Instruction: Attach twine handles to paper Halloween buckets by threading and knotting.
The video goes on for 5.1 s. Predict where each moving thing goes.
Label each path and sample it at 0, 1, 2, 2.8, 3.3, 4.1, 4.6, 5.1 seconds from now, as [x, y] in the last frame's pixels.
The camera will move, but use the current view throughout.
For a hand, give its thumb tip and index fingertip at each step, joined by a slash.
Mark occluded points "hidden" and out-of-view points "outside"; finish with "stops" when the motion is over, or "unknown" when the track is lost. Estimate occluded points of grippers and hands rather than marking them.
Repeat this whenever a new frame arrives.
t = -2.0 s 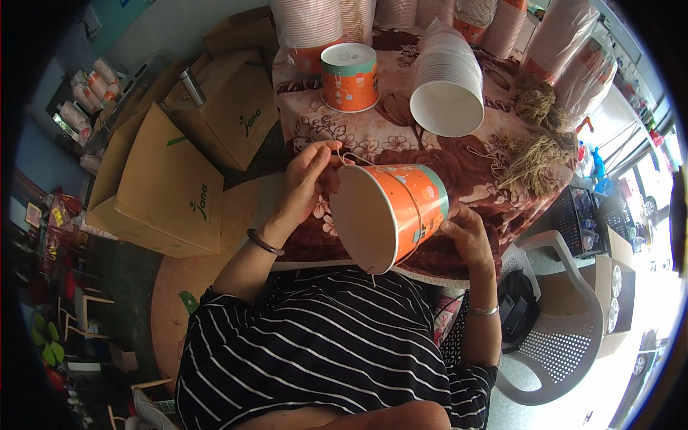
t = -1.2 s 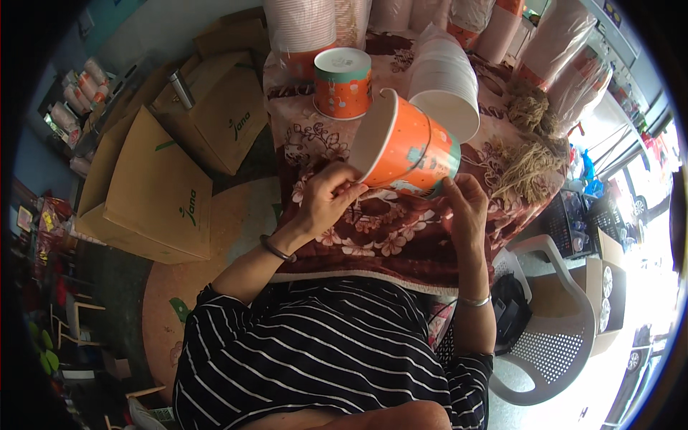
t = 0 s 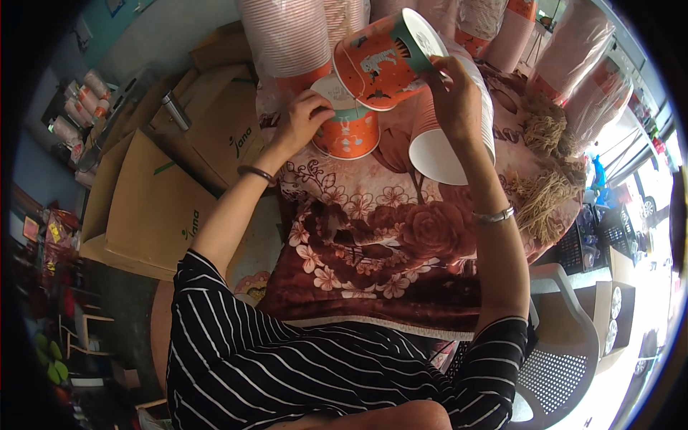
orange Halloween bucket with twine handle: [387, 61] [347, 112] [350, 113] [343, 103] stops
orange Halloween paper bucket: [441, 157] [441, 157] [441, 157] [441, 157] [441, 157] [441, 157] [443, 142] [453, 104]
stack of nested buckets in open plastic sleeve: [471, 91] [471, 91] [471, 91] [471, 91] [471, 91] [471, 91] [452, 88] [460, 64]
left hand: [332, 112]/[329, 107] [315, 147]/[309, 125] [316, 146]/[311, 129] [331, 150]/[325, 149] [313, 96]/[300, 76] [415, 164]/[405, 141] [416, 142]/[404, 141] [426, 108]/[418, 109]
right hand: [428, 70]/[437, 63] [363, 107]/[361, 96] [361, 112]/[360, 101] [363, 147]/[365, 128] [367, 180]/[367, 158] [369, 202]/[364, 188] [464, 169]/[465, 176] [470, 128]/[473, 132]

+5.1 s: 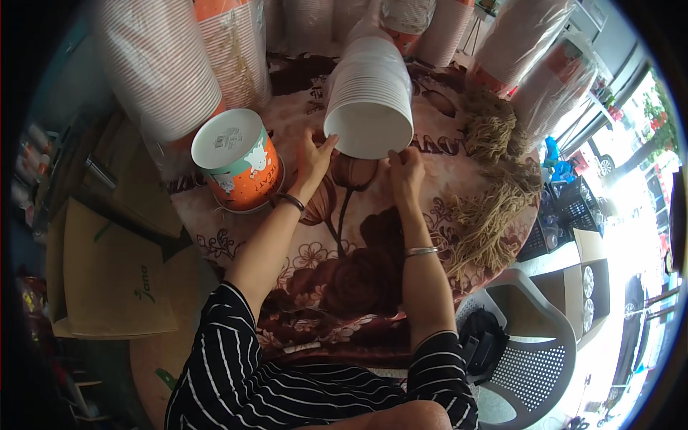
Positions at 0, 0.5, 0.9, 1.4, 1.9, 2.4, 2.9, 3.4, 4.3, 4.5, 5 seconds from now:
orange Halloween paper bucket: [368, 130] [363, 129] [367, 128] [369, 125] [364, 132] [354, 133] [362, 147] [332, 185] [350, 201] [341, 225] [346, 245]
strand of twine: [414, 239] [414, 239] [414, 239] [414, 239] [414, 239] [414, 239] [414, 239] [414, 239] [434, 235] [463, 273] [426, 333]
left hand: [339, 134]/[331, 134] [326, 135]/[316, 135] [336, 140]/[327, 141] [334, 132]/[334, 141] [336, 138]/[339, 132] [329, 148]/[331, 138] [324, 163]/[329, 165] [329, 154]/[341, 153] [312, 164]/[325, 159] [290, 191]/[299, 183] [339, 422]/[348, 419]
right hand: [396, 148]/[400, 151] [397, 145]/[402, 147] [399, 148]/[403, 147] [397, 145]/[400, 145] [385, 157]/[394, 146] [426, 137]/[400, 133] [406, 147]/[401, 139] [399, 151]/[394, 157] [450, 237]/[452, 237] [501, 245]/[496, 240] [473, 308]/[467, 310]

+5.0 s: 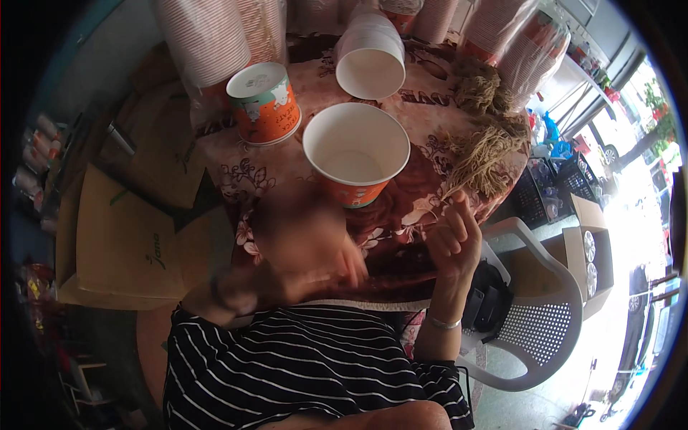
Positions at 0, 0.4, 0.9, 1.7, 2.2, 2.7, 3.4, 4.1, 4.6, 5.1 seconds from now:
strand of twine: [428, 213] [431, 217] [419, 224] [401, 221] [385, 250] [353, 263] [333, 272] [326, 278] [336, 275] [325, 278]
left hand: [349, 273]/[358, 271] outside outside outside [345, 333]/[356, 315] [330, 280]/[333, 283] [319, 281]/[318, 282] [310, 272]/[313, 285] [314, 281]/[312, 280] [315, 281]/[312, 276]
right hand: [469, 199]/[462, 195] [467, 218]/[459, 211] [449, 216]/[441, 212] [426, 214]/[415, 210] [418, 229]/[405, 231] [377, 246]/[369, 251] [324, 287]/[325, 281] stops

